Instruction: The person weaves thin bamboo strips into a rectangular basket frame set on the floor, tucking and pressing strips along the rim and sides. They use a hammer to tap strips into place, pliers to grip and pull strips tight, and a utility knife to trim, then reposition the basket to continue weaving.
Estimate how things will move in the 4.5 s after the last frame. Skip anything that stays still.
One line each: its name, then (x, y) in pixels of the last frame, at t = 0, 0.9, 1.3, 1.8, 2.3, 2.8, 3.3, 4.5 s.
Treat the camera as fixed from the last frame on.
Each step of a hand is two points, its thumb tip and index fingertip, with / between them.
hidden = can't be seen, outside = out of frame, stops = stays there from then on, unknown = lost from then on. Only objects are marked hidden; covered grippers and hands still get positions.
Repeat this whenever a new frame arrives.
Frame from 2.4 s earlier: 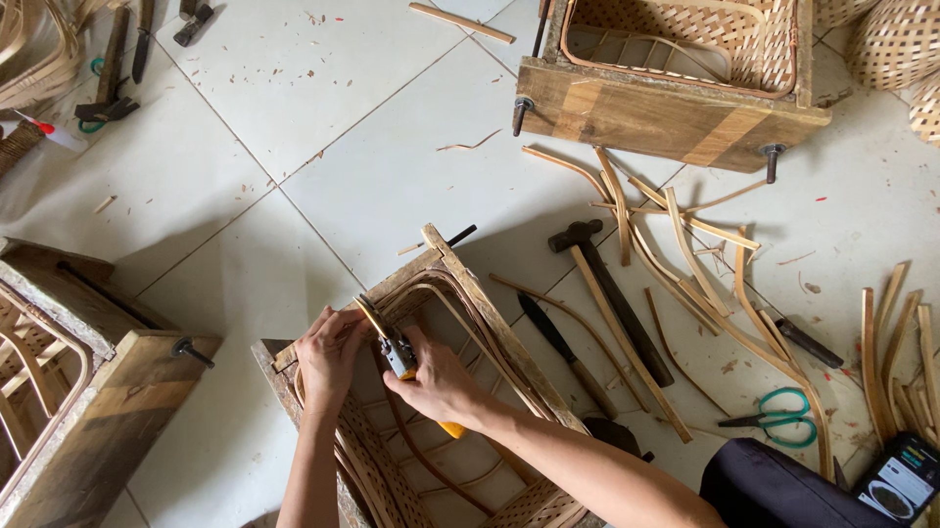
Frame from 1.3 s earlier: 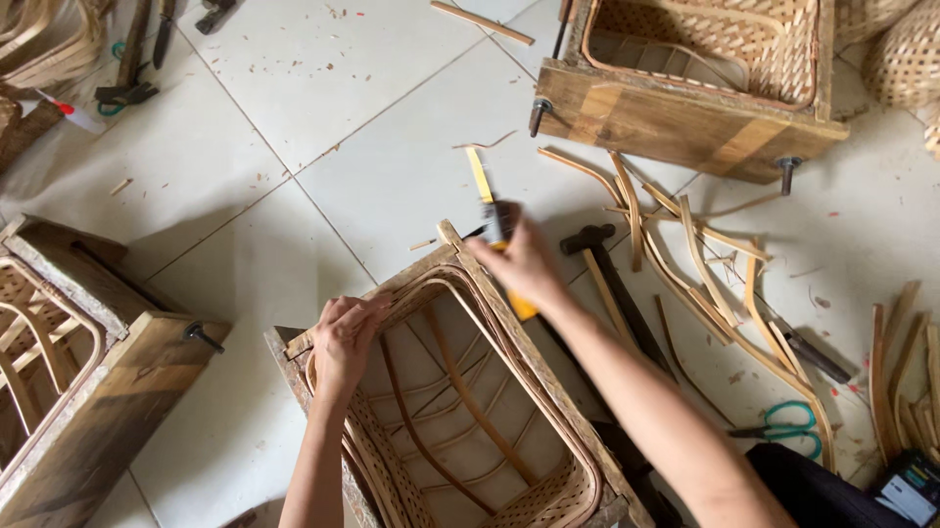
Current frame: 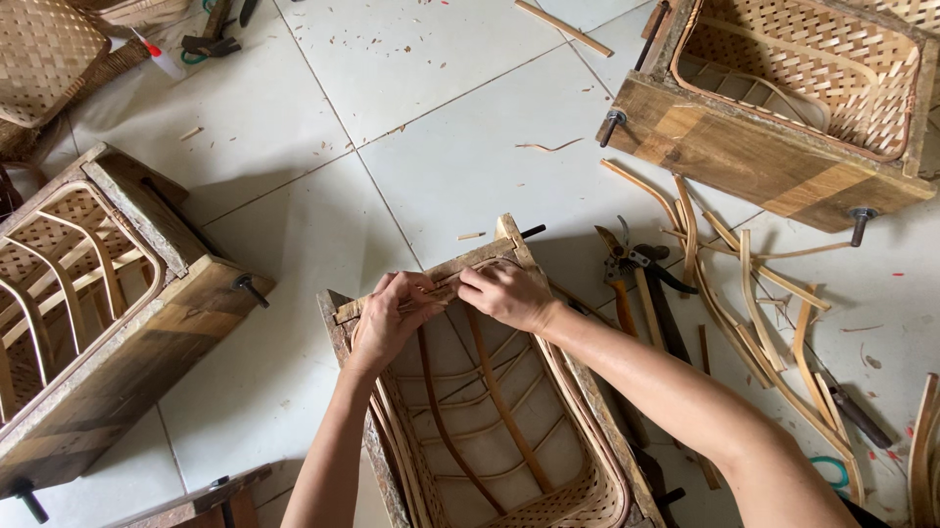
left hand: (438, 309)/(430, 288) (459, 320)/(452, 306) (457, 316)/(450, 304) (454, 317)/(448, 306) (452, 317)/(446, 307) (454, 316)/(448, 305) (461, 309)/(452, 301) (455, 297)/(446, 289)
right hand: (471, 282)/(462, 283) (484, 284)/(473, 288) (476, 290)/(467, 293) (478, 293)/(465, 290) (478, 294)/(466, 292) (476, 294)/(466, 291) (480, 283)/(473, 282) (641, 516)/(614, 493)

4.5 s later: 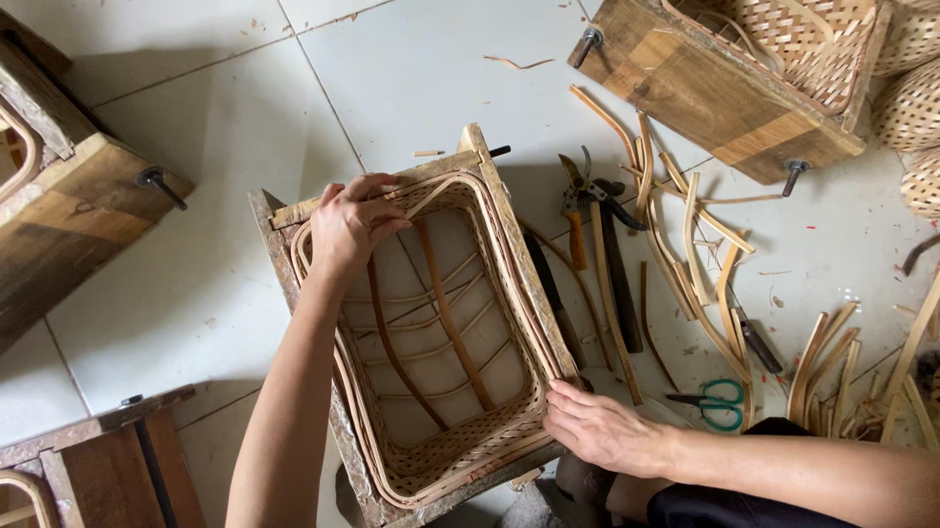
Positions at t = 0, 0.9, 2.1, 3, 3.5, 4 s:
right hand: (569, 434)/(547, 415) (349, 370)/(387, 375) (352, 351)/(362, 364) (520, 268)/(499, 257) (515, 280)/(496, 264) (466, 289)/(446, 284)

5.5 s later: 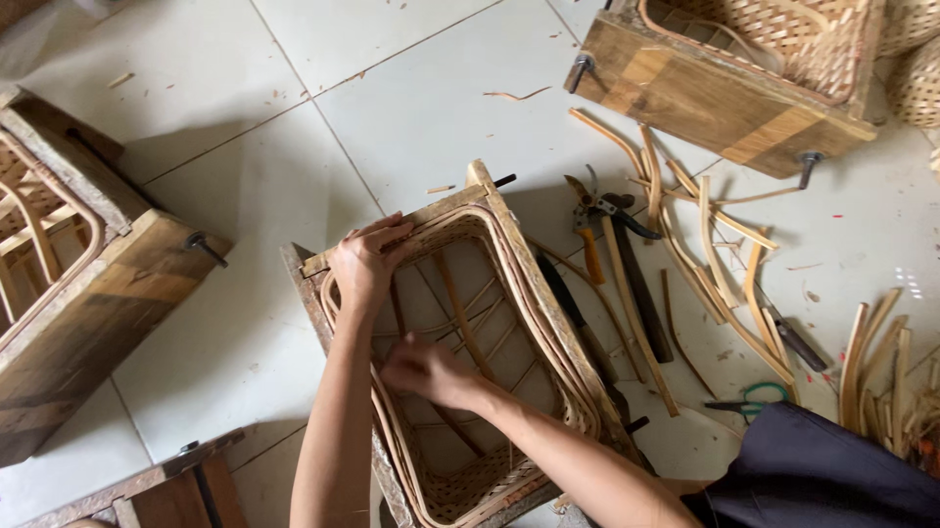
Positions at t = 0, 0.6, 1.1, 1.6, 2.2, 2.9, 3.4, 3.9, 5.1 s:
curved bamboo strip: (599, 295) (599, 295) (599, 295) (599, 295) (599, 295) (599, 295) (531, 315) (533, 328) (514, 338)
bamboo rim hoop: (455, 367) (454, 364) (463, 376) (447, 369) (417, 369) (429, 381) (452, 369) (461, 373) (428, 374)
left hand: (410, 242)/(407, 224) (406, 239)/(403, 223) (413, 243)/(407, 226) (393, 256)/(390, 239) (362, 269)/(361, 255) (378, 261)/(376, 247) (403, 244)/(399, 227) (410, 243)/(406, 225) (337, 270)/(335, 263)
right hand: (398, 370)/(401, 367) (517, 298)/(504, 282) (430, 233)/(408, 209) (422, 233)/(399, 221) (604, 158)/(602, 148) (513, 208)/(508, 202) (449, 186)/(443, 200) (436, 232)/(444, 249) (578, 161)/(575, 157)

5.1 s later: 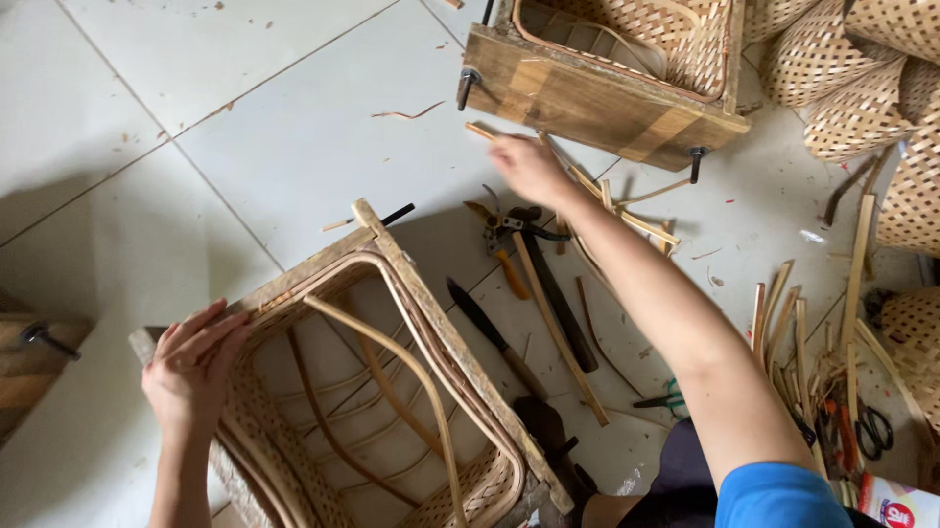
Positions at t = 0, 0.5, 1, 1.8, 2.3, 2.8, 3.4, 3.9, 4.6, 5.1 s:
long pale bamboo strip: (557, 330) (557, 330) (557, 330) (377, 412) (358, 405) (407, 389) (401, 400) (377, 429) stops
bamboo rim hoop: (367, 411) (356, 406) (369, 410) (360, 430) (362, 424) (364, 430) (366, 429) (374, 410) stops
left hand: (242, 323)/(239, 315) (224, 347)/(218, 339) (242, 325)/(235, 316) (292, 290)/(285, 277) (302, 286)/(293, 272) (305, 285)/(297, 272) (301, 290)/(294, 273) (244, 334)/(255, 288) (242, 391)/(245, 352) unknown
right hand: (491, 168)/(488, 164) (554, 213)/(553, 213) (522, 252)/(524, 257) (340, 240)/(332, 258) (316, 262)/(319, 281) (364, 299)/(360, 291) (361, 317)/(358, 311) (533, 257)/(524, 242) (590, 413)/(594, 406) (591, 468)/(590, 460)

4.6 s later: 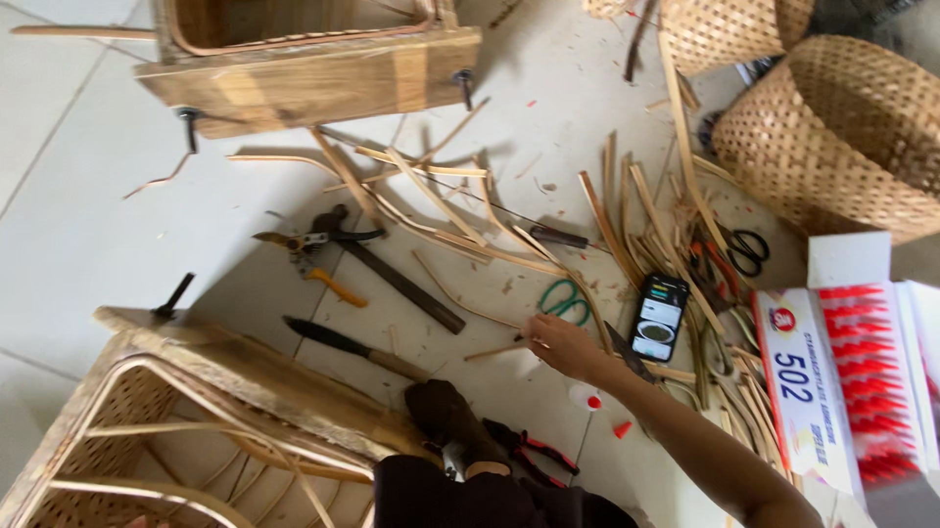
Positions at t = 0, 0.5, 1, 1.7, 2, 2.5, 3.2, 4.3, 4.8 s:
red-handled pliers: (529, 449) (529, 449) (510, 451) (481, 352) (289, 411) (247, 383) (241, 386) (249, 359) (249, 357)
right hand: (528, 345)/(530, 336) (543, 393)/(542, 386) (510, 469)/(509, 428) (522, 349)/(486, 339) (361, 392)/(345, 382) (319, 369)/(326, 346) (300, 375)/(309, 355) (302, 343)/(318, 333) (303, 338)/(317, 326)

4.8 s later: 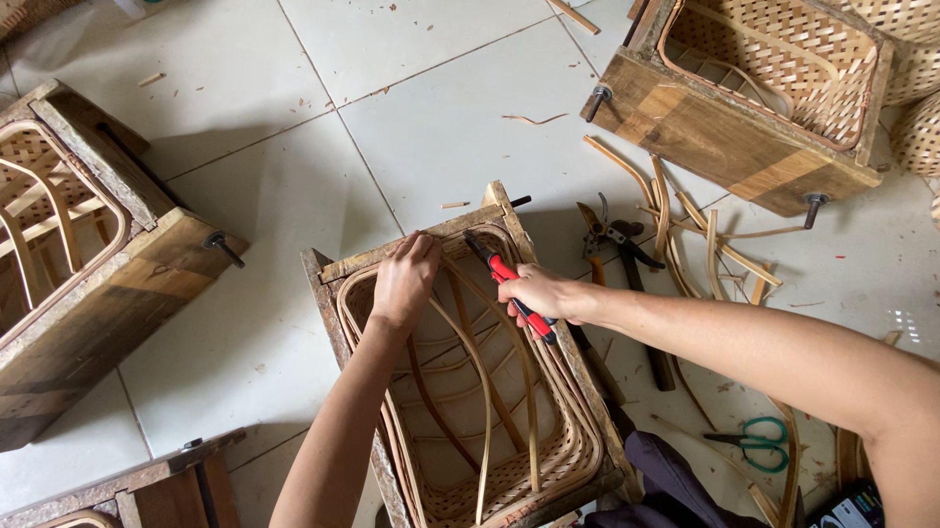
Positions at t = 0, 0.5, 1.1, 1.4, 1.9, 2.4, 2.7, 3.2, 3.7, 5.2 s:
red-handled pliers: (508, 283) (510, 297) (517, 290) (520, 286) (522, 287) (519, 281) (519, 277) (534, 279) (491, 446) (524, 475)
left hand: (421, 257)/(435, 244) (423, 259)/(434, 244) (426, 256)/(436, 242) (424, 257)/(436, 242) (428, 253)/(438, 244) (429, 253)/(438, 242) (428, 253)/(437, 242) (435, 256)/(445, 244) (443, 486)/(398, 432) (487, 500)/(423, 431)
right hand: (503, 296)/(514, 295) (504, 300)/(506, 312) (509, 291)/(503, 299) (511, 291)/(510, 299) (516, 290)/(513, 297) (510, 284)/(512, 292) (509, 282)/(512, 294) (524, 286)/(528, 295) (509, 439)/(471, 409) (564, 453)/(522, 431)

